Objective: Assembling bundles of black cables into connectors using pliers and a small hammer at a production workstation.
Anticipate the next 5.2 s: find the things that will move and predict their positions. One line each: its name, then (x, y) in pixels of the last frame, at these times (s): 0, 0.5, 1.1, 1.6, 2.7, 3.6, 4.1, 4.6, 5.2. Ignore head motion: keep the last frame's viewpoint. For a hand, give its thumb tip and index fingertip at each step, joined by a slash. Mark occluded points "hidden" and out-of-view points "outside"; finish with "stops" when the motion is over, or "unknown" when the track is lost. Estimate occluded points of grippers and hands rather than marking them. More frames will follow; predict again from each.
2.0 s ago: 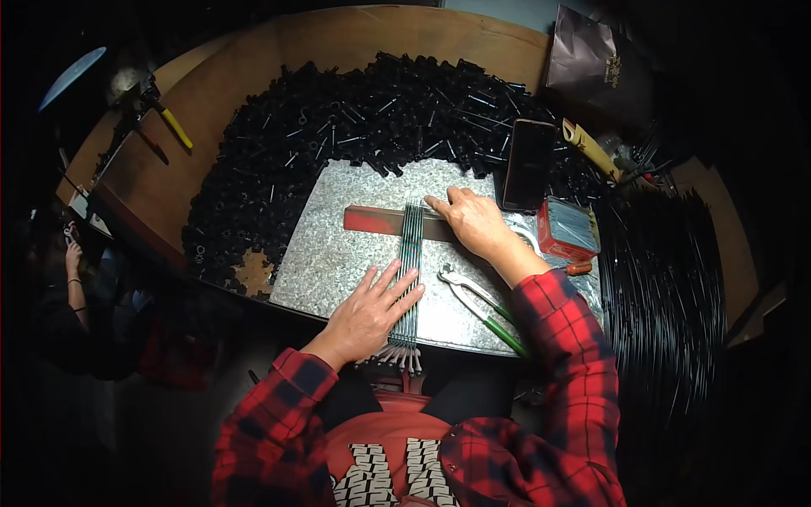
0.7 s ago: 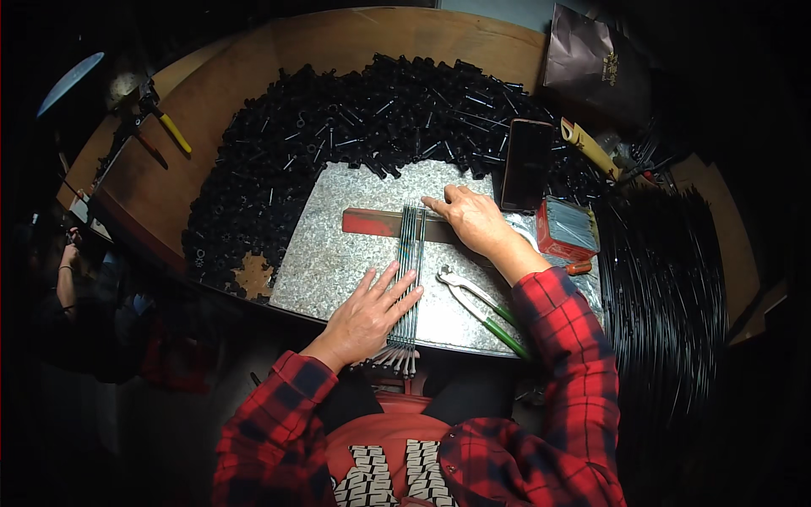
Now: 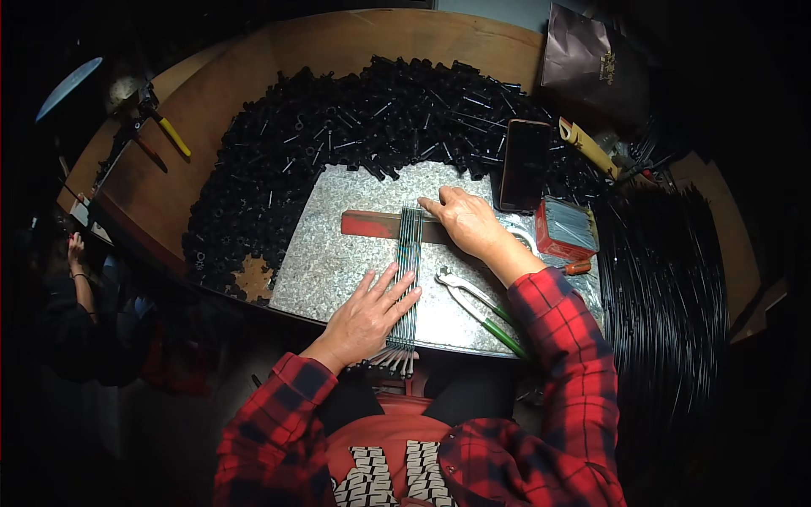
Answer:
bundle of thin black rods: (407, 283) (406, 282) (406, 282) (407, 282) (406, 274) (393, 334) (390, 338) (390, 342) (398, 354)
thin silver wire: hidden hidden hidden hidden hidden (438, 340) (427, 345) (421, 347) (366, 357)
left hand: (396, 321)/(417, 289) (394, 321)/(417, 289) (390, 318)/(417, 288) (391, 319)/(417, 290) (413, 354)/(418, 290) (419, 358)/(430, 334) (425, 357)/(431, 340) (431, 375)/(440, 341) (436, 380)/(439, 343)

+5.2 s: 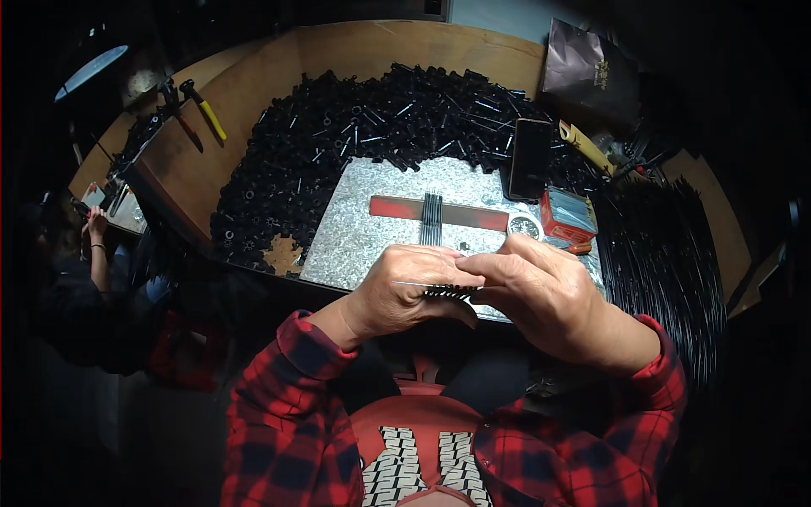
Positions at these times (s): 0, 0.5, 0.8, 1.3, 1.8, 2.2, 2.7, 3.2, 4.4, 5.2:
bundle of thin black rods: (441, 289) (453, 297) (535, 212) (352, 231) (404, 290) (549, 248) (453, 290) (475, 312) (435, 327) (438, 328)
thin silver wire: (418, 284) (439, 259) hidden hidden hidden hidden hidden hidden hidden hidden
left hand: (470, 320)/(472, 284) (434, 339)/(449, 281) (462, 303)/(459, 268) (376, 223)/(381, 232) (362, 267)/(379, 270) (431, 344)/(441, 345) (427, 271)/(416, 218) (466, 309)/(478, 254) (331, 183)/(324, 179) (402, 168)/(403, 160)
right hand: (483, 293)/(468, 265) (478, 272)/(479, 250) (602, 164)/(585, 125) (511, 227)/(508, 174) (456, 290)/(421, 290) (529, 237)/(504, 255) (426, 331)/(432, 324) (452, 333)/(421, 325) (432, 304)/(430, 314) (436, 303)/(434, 313)

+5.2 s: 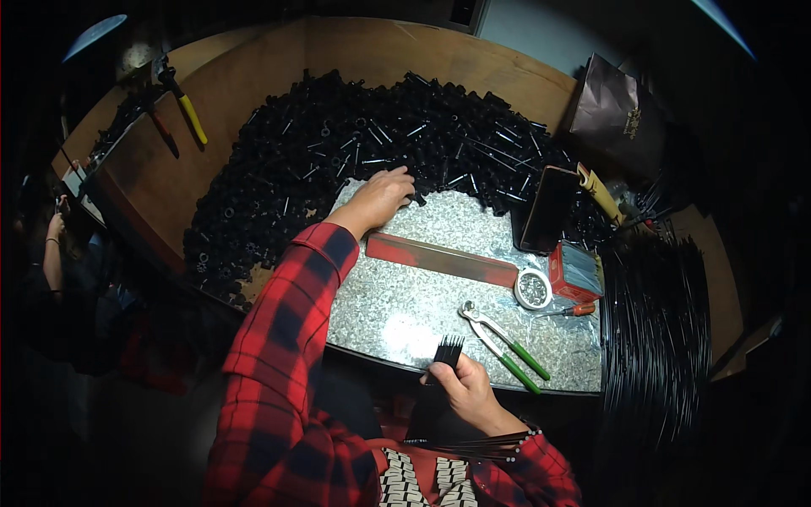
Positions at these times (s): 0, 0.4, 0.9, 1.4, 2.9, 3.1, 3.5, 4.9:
bundle of thin black rods: (433, 390) (434, 389) (432, 389) (435, 390) (419, 397) stops
slim black plastic connector: hidden hidden hidden (365, 220) (388, 307) (390, 305) (394, 309) (401, 324)
left hand: (407, 198)/(410, 189) (401, 207)/(400, 198) (370, 186)/(364, 187) (362, 229)/(360, 221) (390, 305)/(400, 298) (394, 304)/(404, 295) (395, 307)/(405, 298) (393, 324)/(406, 300)
right hand: (434, 365)/(430, 373) (435, 364)/(431, 371) (434, 363)/(430, 371) (433, 364)/(430, 371) (416, 360)/(414, 366) (412, 364)/(411, 368) (417, 364)/(412, 369) (410, 362)/(403, 366)

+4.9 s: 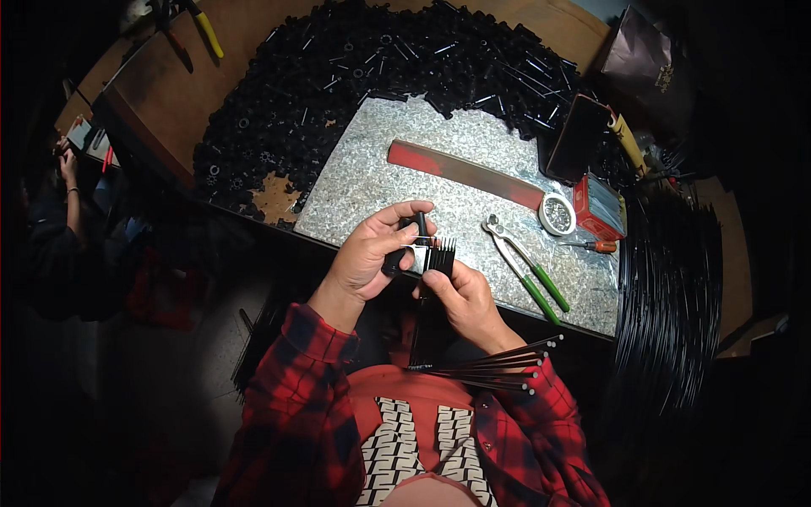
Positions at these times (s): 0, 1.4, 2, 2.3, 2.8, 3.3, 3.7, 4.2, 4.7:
slim black plastic connector: (421, 231) (423, 240) (422, 241) (418, 242) (423, 246) (422, 248) (421, 249) (423, 255) hidden
wide black plastic connector: (393, 262) (395, 282) (395, 290) (394, 291) (393, 293) (381, 212) (412, 201) (426, 218) (428, 213)
thin silver wire: (428, 238) (441, 245) (451, 243) (445, 249) (453, 246) (451, 246) hidden hidden hidden
left hand: (413, 229)/(427, 205) (420, 255)/(429, 241) (417, 255)/(422, 247) (411, 254)/(419, 252) (415, 262)/(424, 253) (372, 185)/(400, 167) (405, 162)/(439, 152) (387, 182)/(429, 170) (417, 251)/(441, 243)

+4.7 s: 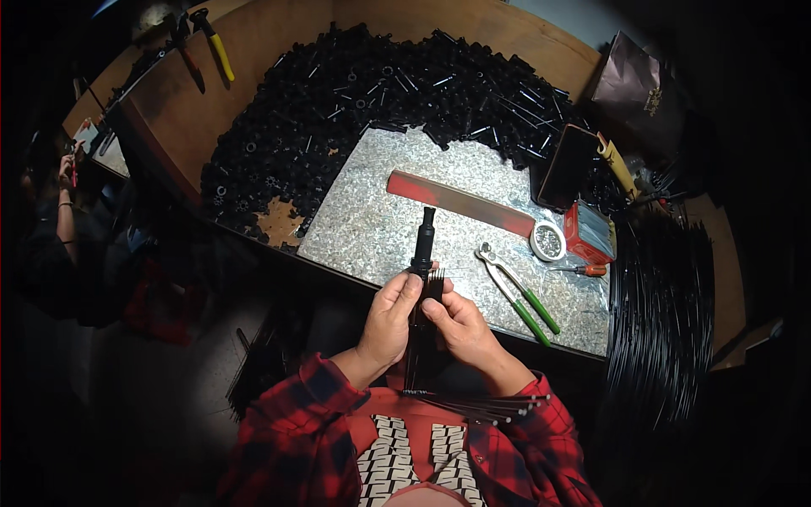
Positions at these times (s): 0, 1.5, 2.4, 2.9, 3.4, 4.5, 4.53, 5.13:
bundle of thin black rods: (422, 345) (426, 343) (423, 343) (420, 346) (422, 344) (410, 341) (411, 340) (401, 334)
wide black plastic connector: (424, 241) (439, 248) (432, 246) (433, 251) (433, 251) (396, 253) (397, 252) (386, 261)
left hand: (413, 277)/(436, 269) (423, 279)/(451, 282) (419, 280)/(446, 279) (417, 281)/(446, 285) (418, 286)/(447, 289) (391, 289)/(414, 266) (392, 290)/(416, 266) (393, 304)/(412, 274)
right hand: (426, 302)/(421, 309) (433, 245)/(445, 218) (434, 259)/(440, 221) (436, 291)/(440, 278) (438, 292)/(443, 282) (415, 294)/(405, 307) (415, 295)/(404, 308) (408, 296)/(401, 314)

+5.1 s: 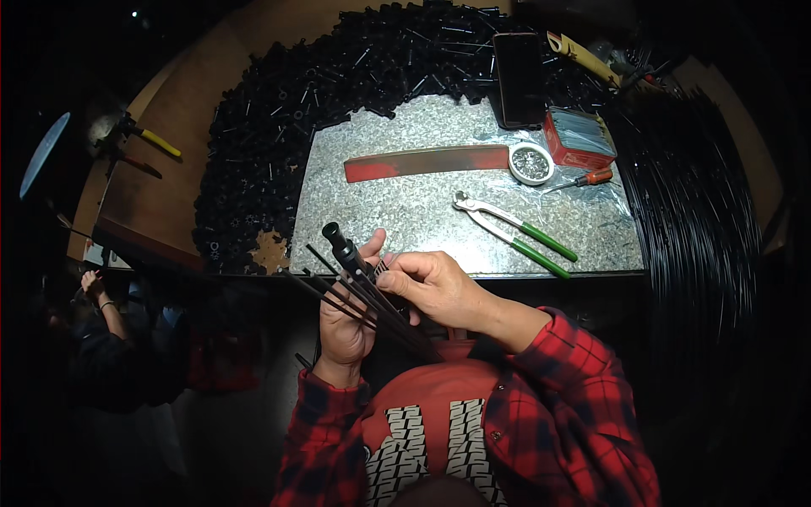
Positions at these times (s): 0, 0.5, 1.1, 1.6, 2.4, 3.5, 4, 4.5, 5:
bundle of thin black rods: (387, 317) (379, 319) (378, 315) (373, 309) (371, 316) (298, 282) (288, 284) (276, 294) (292, 281)
wide black plastic connector: (346, 253) (343, 247) (338, 246) (327, 253) (321, 257) (314, 244) (301, 254) (290, 265) (282, 257)
left hand: (363, 292)/(375, 256) (341, 281)/(377, 250) (341, 278)/(371, 245) (340, 288)/(363, 253) (341, 285)/(366, 252) (313, 283)/(312, 260) (322, 275)/(318, 268) (311, 295)/(310, 275) (315, 280)/(299, 254)
right hand: (381, 278)/(385, 296) (375, 285)/(382, 295) (374, 286)/(386, 294) (373, 291)/(385, 298) (368, 293)/(387, 299) (344, 285)/(365, 282) (336, 291)/(359, 289) (332, 302)/(352, 300) (320, 291)/(343, 291)

